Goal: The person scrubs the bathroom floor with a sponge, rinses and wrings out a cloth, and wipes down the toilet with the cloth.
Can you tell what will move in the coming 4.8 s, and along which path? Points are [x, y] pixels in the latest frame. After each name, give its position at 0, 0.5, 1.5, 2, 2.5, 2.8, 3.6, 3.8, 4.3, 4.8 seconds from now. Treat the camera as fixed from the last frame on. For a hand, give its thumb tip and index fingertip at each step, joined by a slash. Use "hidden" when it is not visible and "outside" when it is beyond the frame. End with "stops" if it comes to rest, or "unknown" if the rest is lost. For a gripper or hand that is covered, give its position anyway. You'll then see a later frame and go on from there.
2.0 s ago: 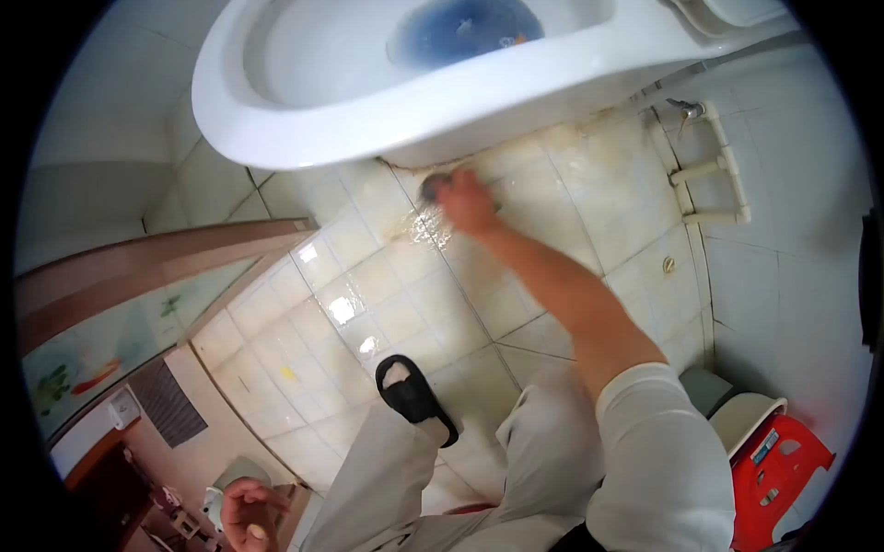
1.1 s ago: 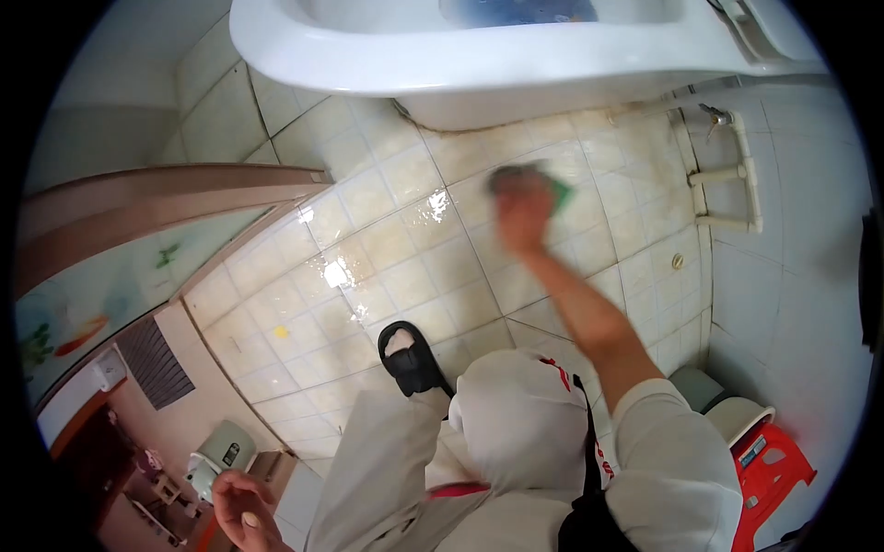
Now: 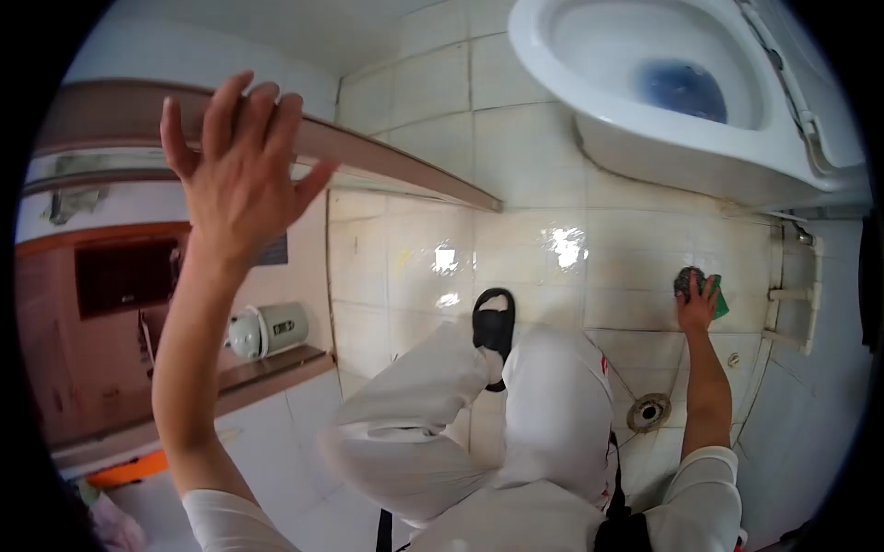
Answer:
steel wool ball and green scouring pad: [699, 290] [693, 306] [457, 346] [429, 368] [393, 370] [384, 285] [369, 341] [341, 323] [334, 289] [338, 203]
brown-framed frosted glass door: [262, 145] [187, 295] [257, 340] [271, 352] [271, 346] [272, 338] [236, 343] [241, 347] [250, 267] [250, 267]
left hand: [321, 153]/[288, 104] [257, 398]/[228, 376] [213, 446]/[198, 443] [308, 386]/[293, 374] [277, 384]/[264, 374] [275, 387]/[261, 376] [233, 385]/[218, 381] [227, 384]/[210, 383] [234, 390]/[213, 390] [242, 389]/[216, 392]
right hand: [681, 295]/[693, 272] [678, 300]/[700, 290] [465, 370]/[452, 363] [440, 377]/[430, 378] [403, 381]/[395, 382] [384, 301]/[376, 286] [374, 355]/[369, 354] [346, 328]/[344, 327] [336, 295]/[333, 292] [336, 208]/[336, 200]

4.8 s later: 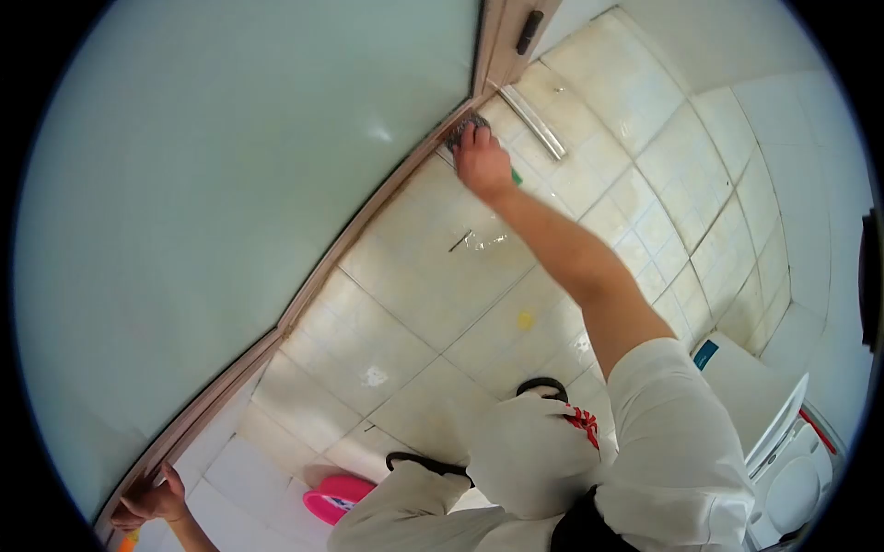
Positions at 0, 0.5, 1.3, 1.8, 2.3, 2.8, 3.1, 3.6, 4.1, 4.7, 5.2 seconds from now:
steel wool ball and green scouring pad: [472, 138] [534, 156] [595, 138] [533, 108] [535, 105] [524, 101] [587, 175] [546, 199] [614, 216] [647, 272] [630, 145]
left hand: [159, 464]/[116, 482] [155, 463]/[120, 489] [161, 460]/[117, 495] [152, 462]/[115, 491] [151, 458]/[117, 488] [154, 458]/[119, 493] [152, 456]/[116, 491] [159, 455]/[116, 489] [168, 464]/[118, 501] [206, 530]/[156, 539] [305, 366]/[277, 303]
right hand: [465, 143]/[474, 129] [541, 171]/[548, 152] [593, 146]/[595, 128] [532, 108]/[538, 101] [535, 108]/[541, 98] [524, 103]/[529, 92] [589, 179]/[591, 163] [539, 202]/[541, 197] [600, 229]/[596, 214] [631, 282]/[632, 268] [613, 159]/[609, 138]

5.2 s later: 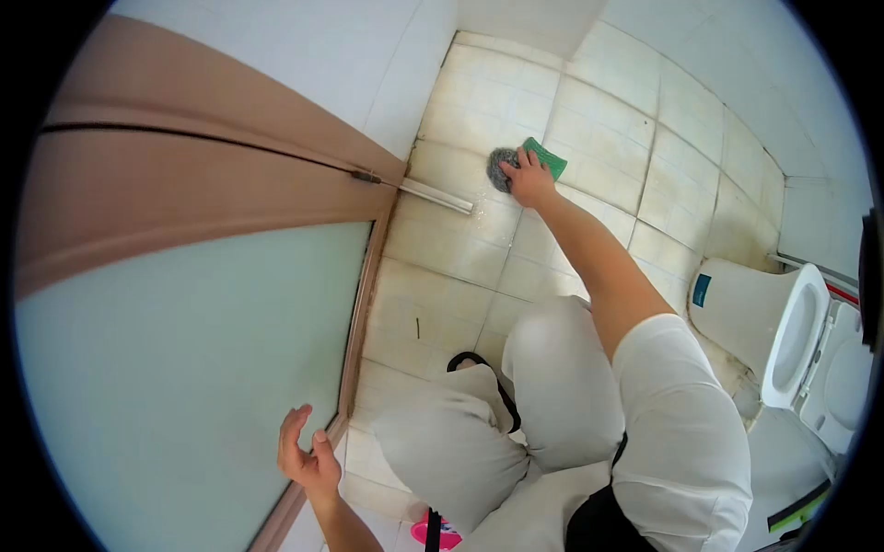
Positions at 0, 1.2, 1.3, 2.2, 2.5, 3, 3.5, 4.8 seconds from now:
steel wool ball and green scouring pad: [521, 164] [450, 71] [455, 56] [612, 80] [521, 85] [558, 128] [604, 179] [650, 377]
left hand: [318, 431]/[303, 413] [301, 114]/[203, 70] [312, 107]/[216, 55] [344, 84]/[251, 25] [358, 69]/[282, 10] [394, 48]/outside [397, 54]/outside [345, 154]/[279, 89]
right hand: [511, 186]/[501, 169] [456, 75]/[457, 73] [454, 75]/[455, 71] [606, 85]/[611, 81] [525, 95]/[525, 87] [561, 132]/[568, 135] [601, 187]/[600, 180] [649, 357]/[656, 368]

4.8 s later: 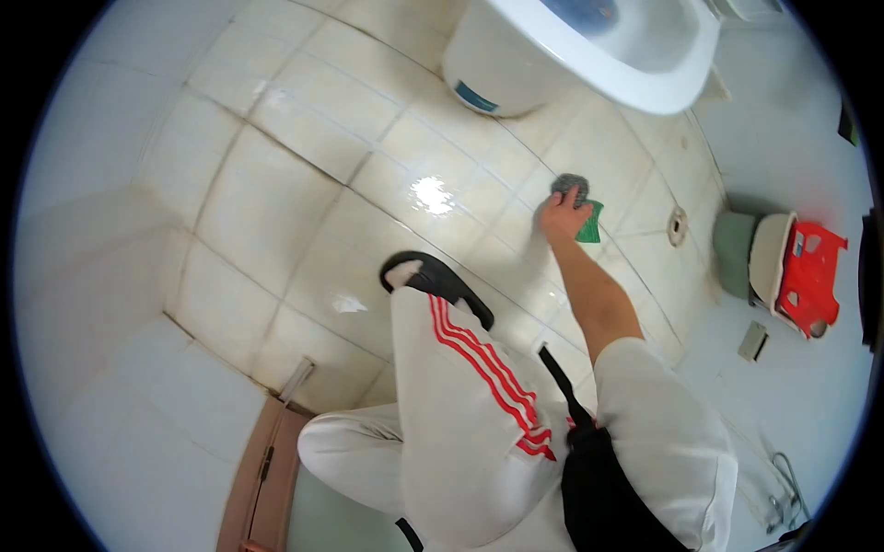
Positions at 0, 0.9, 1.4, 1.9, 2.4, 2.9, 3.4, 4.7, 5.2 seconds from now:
steel wool ball and green scouring pad: [576, 201] hidden hidden [257, 56] [367, 1] [380, 33] hidden hidden hidden

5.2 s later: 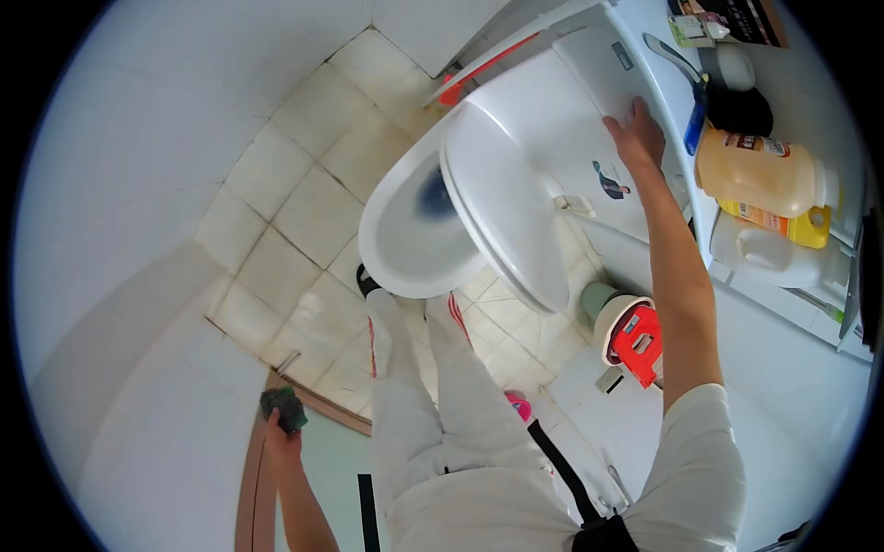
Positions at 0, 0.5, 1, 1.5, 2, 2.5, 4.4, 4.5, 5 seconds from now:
steel wool ball and green scouring pad: [283, 408] [298, 401] [300, 403] [299, 367] [366, 334] [495, 359] [534, 388] stops
white toilet lid and seat: [504, 207] [504, 207] [458, 216] [454, 207] [464, 257] stops
left hand: [275, 409]/[277, 401] [276, 407]/[279, 399] [278, 413]/[278, 406] [313, 392]/[309, 368] [480, 412]/[478, 388] [570, 437]/[557, 420] unknown
right hand: [609, 120]/[637, 102] [597, 120]/[632, 101] [459, 284]/[466, 262] [412, 291]/[425, 268] [505, 403]/[500, 394] [491, 489]/[485, 487] unknown

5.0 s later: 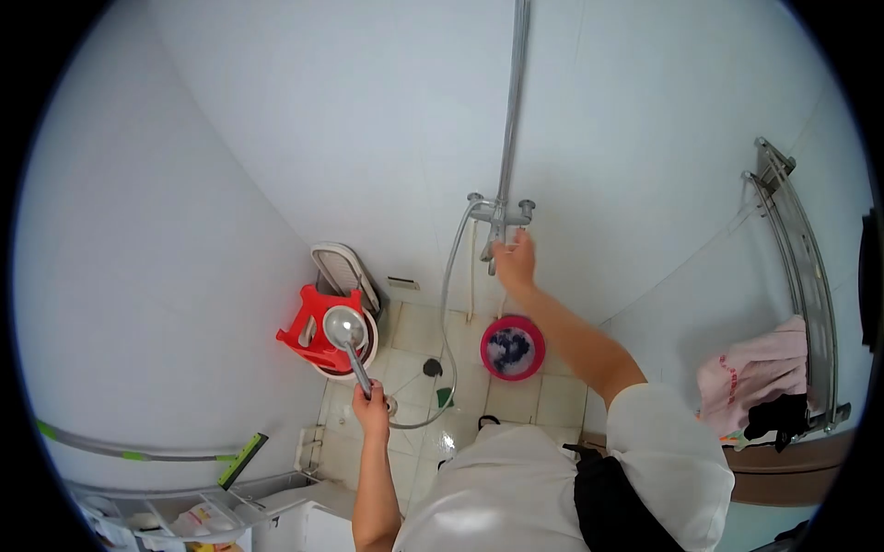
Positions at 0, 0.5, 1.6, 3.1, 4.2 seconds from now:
chrome handheld shower head: [345, 331] [328, 362] [349, 380] [366, 405] [389, 430]
chrome shower faucet lever: [497, 232] [496, 233] [495, 219] [495, 224] [490, 253]
left hand: [377, 380]/[377, 380] [377, 400]/[376, 404] [390, 419]/[394, 427] [400, 443]/[404, 448] [413, 456]/[420, 449]
right hand: [483, 248]/[502, 236] [482, 241]/[496, 242] [496, 215]/[488, 212] [495, 208]/[487, 225] [411, 448]/[411, 440]

